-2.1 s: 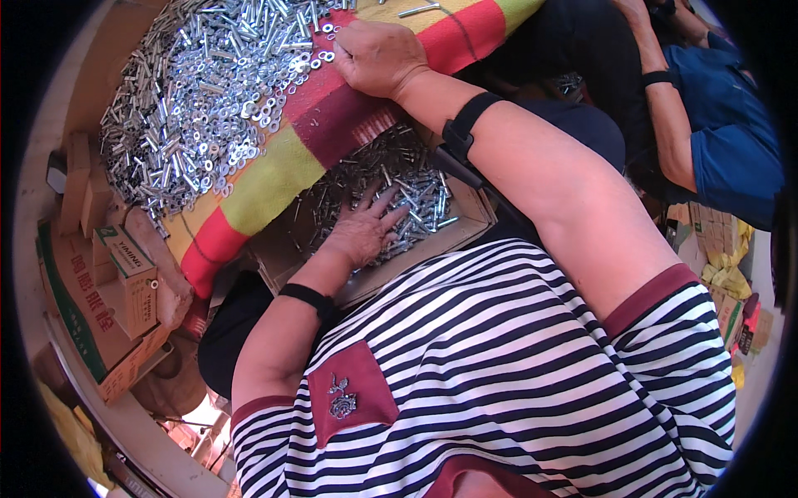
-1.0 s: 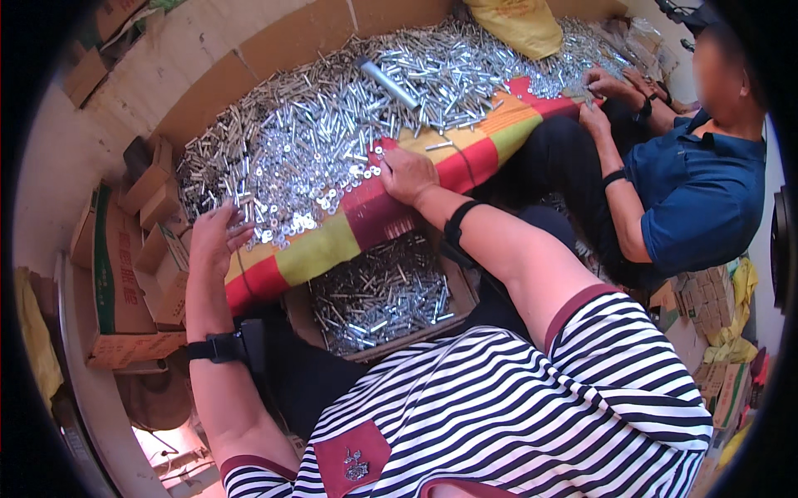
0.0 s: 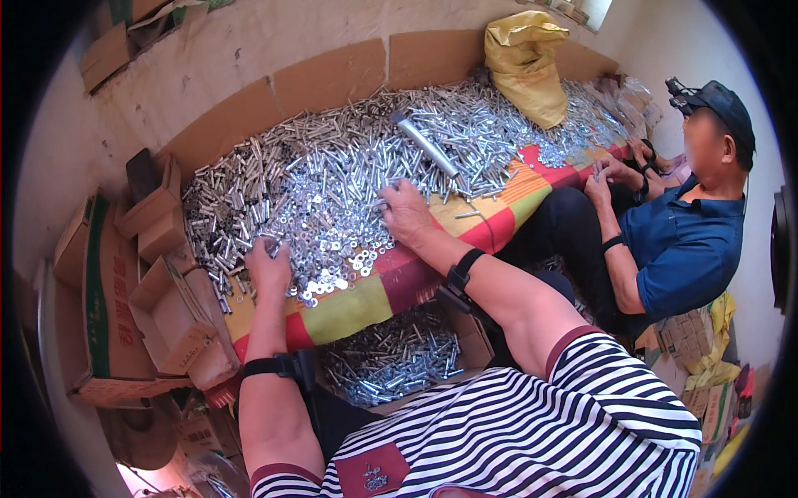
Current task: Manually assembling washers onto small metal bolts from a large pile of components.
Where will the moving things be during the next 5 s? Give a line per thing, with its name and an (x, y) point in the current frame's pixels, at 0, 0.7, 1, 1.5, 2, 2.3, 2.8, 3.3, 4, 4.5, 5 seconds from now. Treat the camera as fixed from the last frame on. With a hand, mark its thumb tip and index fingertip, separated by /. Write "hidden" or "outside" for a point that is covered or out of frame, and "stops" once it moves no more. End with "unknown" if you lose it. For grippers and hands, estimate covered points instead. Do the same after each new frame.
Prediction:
left hand: (283, 248)/(268, 241) (340, 219)/(337, 212) (326, 204)/(335, 224) (347, 232)/(359, 236) (339, 229)/(356, 229) (330, 237)/(340, 228) (334, 241)/(334, 241) (345, 245)/(351, 259) (338, 245)/(335, 239) (342, 247)/(345, 244) (313, 219)/(320, 226)
right hand: (385, 208)/(387, 196) (402, 206)/(409, 209) (427, 208)/(431, 215) (390, 221)/(382, 223) (358, 224)/(346, 219) (367, 219)/(364, 225) (375, 242)/(360, 236) (358, 260)/(366, 264) (379, 214)/(382, 220) (375, 221)/(372, 226) (358, 235)/(365, 232)

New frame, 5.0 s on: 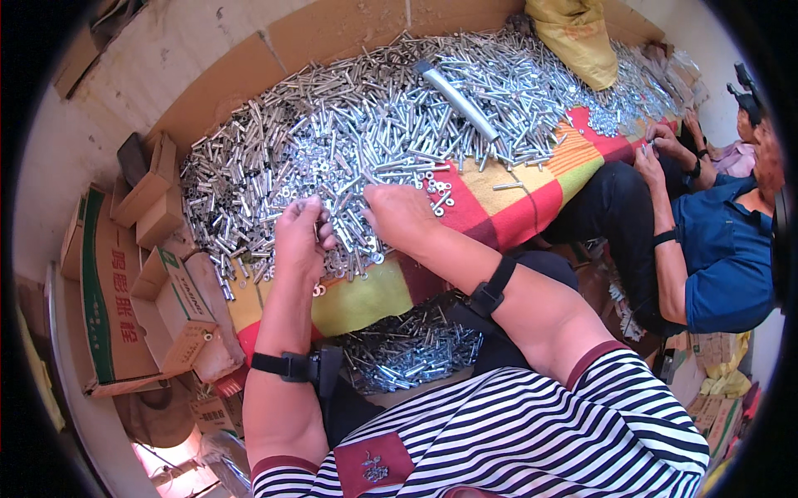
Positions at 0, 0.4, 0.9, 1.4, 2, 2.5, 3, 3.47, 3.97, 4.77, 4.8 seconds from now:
bunch of assembled silver bolts: hidden hidden (333, 242) hidden hidden (328, 249) (318, 237) (311, 226) (325, 248) (308, 221) (311, 221)
left hand: (312, 196)/(320, 204) (338, 217)/(331, 210) (325, 208)/(330, 218) (268, 210)/(288, 225) (332, 214)/(311, 215) (327, 219)/(328, 232) (294, 228)/(291, 233) (332, 224)/(324, 229) (318, 224)/(327, 229) (327, 221)/(322, 222) (332, 221)/(329, 227)
right hand: (368, 211)/(376, 207) (380, 186)/(381, 189) (355, 219)/(360, 225) (377, 201)/(385, 193) (379, 203)/(373, 198) (357, 258)/(347, 241) (347, 211)/(343, 206) (365, 206)/(369, 199) (350, 233)/(335, 213) (374, 185)/(375, 182) (377, 183)/(378, 181)

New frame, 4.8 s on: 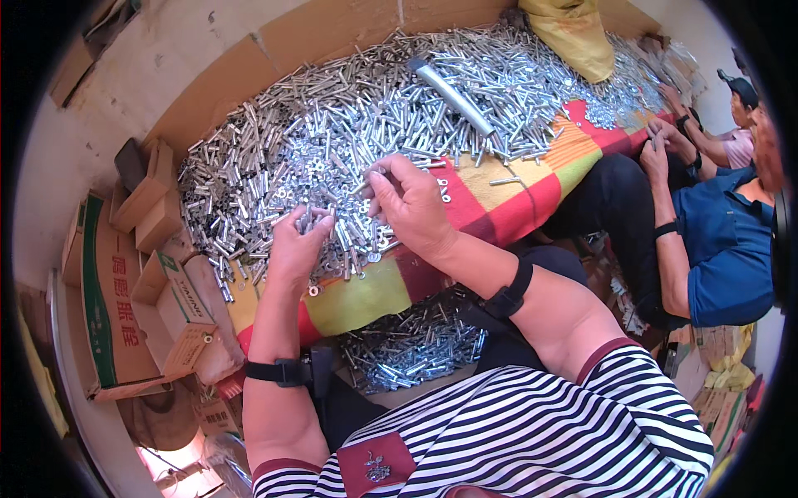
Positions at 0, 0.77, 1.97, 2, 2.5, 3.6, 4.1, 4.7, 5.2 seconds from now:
bunch of assembled silver bolts: (307, 222) (334, 224) hidden hidden (333, 233) (314, 228) (321, 239) (313, 243) (324, 226)
left hand: (329, 221)/(326, 226) (359, 218)/(358, 221) (316, 211)/(310, 208) (316, 212)/(308, 209) (329, 204)/(332, 214) (332, 235)/(321, 234) (326, 214)/(327, 222) (316, 215)/(321, 220) (344, 231)/(326, 230)
right hand: (371, 181)/(372, 179) (410, 196)/(401, 206) (387, 191)/(391, 189) (391, 191)/(393, 190) (383, 221)/(372, 207) (395, 212)/(380, 204) (373, 235)/(360, 215) (367, 232)/(357, 187) (390, 195)/(382, 191)

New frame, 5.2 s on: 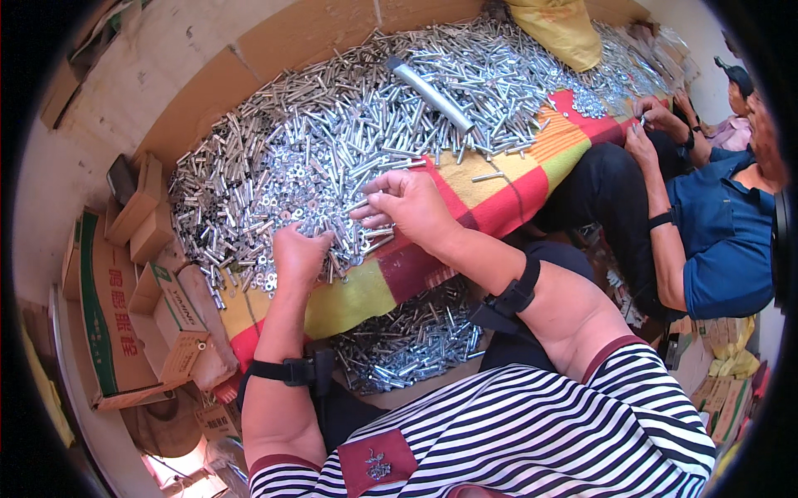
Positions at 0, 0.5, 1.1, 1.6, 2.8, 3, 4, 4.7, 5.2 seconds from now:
bunch of assembled silver bolts: (311, 230) (320, 234) (323, 253) (303, 257) (322, 263) (320, 261) (313, 246) (321, 268) (302, 258)
left hand: (330, 234)/(313, 234) (342, 236)/(342, 231) (329, 230)/(331, 233) (321, 251)/(312, 261) (318, 235)/(320, 249) (313, 233)/(317, 249) (333, 246)/(319, 244) (316, 238)/(319, 246) (299, 237)/(309, 232)
right hand: (370, 197)/(363, 193) (362, 191)/(363, 200) (339, 241)/(359, 249) (376, 246)/(375, 245) (354, 272)/(362, 266) (353, 276)/(367, 271) (392, 216)/(391, 210) (358, 281)/(342, 261) (401, 189)/(399, 186)

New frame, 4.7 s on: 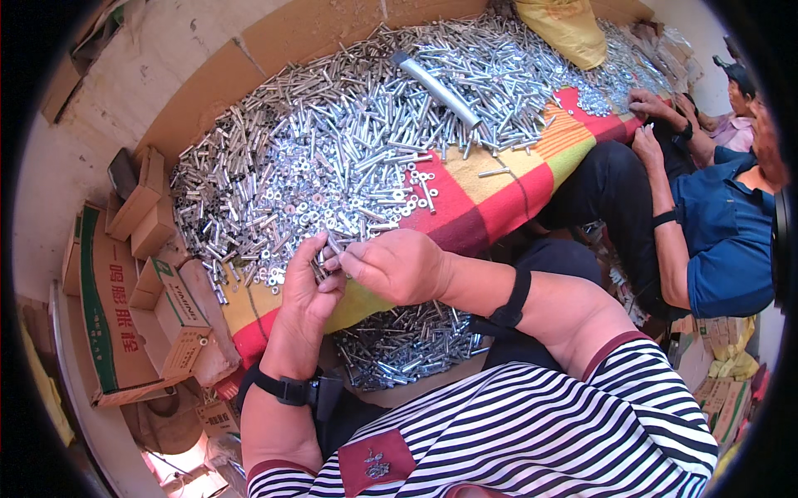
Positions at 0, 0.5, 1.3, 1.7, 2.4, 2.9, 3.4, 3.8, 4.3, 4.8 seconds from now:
long silver bolt: (494, 173) (494, 173) (494, 173) (494, 173) (494, 173) (494, 173) (494, 173) (494, 173) (471, 175) (380, 195)
bunch of assembled silver bolts: (324, 264) (304, 254) (329, 245) (326, 247) (336, 259) (331, 227) (324, 242) (348, 253) (299, 250) (322, 231)
left hand: (319, 234)/(322, 241) (302, 232)/(312, 228) (340, 232)/(343, 232) (345, 231)/(346, 233) (343, 229)/(344, 238) (355, 224)/(349, 231) (335, 214)/(334, 222) (352, 225)/(354, 236) (295, 221)/(300, 218) (326, 233)/(315, 225)
right hand: (362, 277)/(347, 257) (405, 184)/(403, 181) (378, 176)/(377, 182) (376, 180)/(376, 191) (344, 265)/(359, 261) (432, 205)/(437, 202) (385, 245)/(381, 236) (368, 231)/(370, 211) (485, 166)/(481, 168) (381, 205)/(381, 193)

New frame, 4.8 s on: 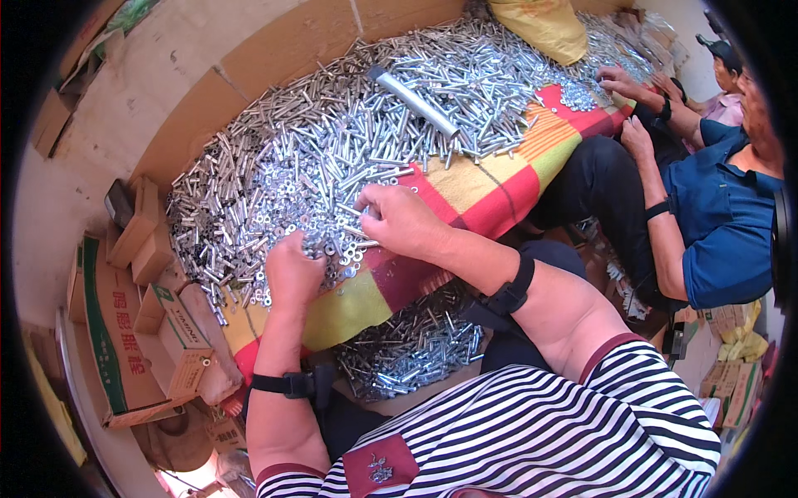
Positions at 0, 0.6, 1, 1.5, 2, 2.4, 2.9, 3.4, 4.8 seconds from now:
long silver bolt: (364, 212) (355, 217) (332, 242) hidden hidden hidden hidden hidden hidden
bunch of assembled silver bolts: (313, 249) (321, 260) (312, 266) (327, 274) (313, 269) (323, 271) hidden hidden hidden
left hand: (317, 251)/(306, 244) (339, 248)/(340, 246) (315, 235)/(320, 241) (326, 236)/(330, 241) (303, 233)/(313, 225) (308, 235)/(326, 222) (323, 264)/(348, 242) (322, 256)/(351, 232) (289, 269)/(298, 263)
right hand: (366, 222)/(366, 209) (361, 195)/(360, 207) (347, 246)/(360, 261) (332, 262)/(343, 270) (343, 306)/(305, 222) (331, 300)/(303, 226) (320, 318)/(320, 276) (308, 310)/(302, 256) (337, 220)/(321, 236)

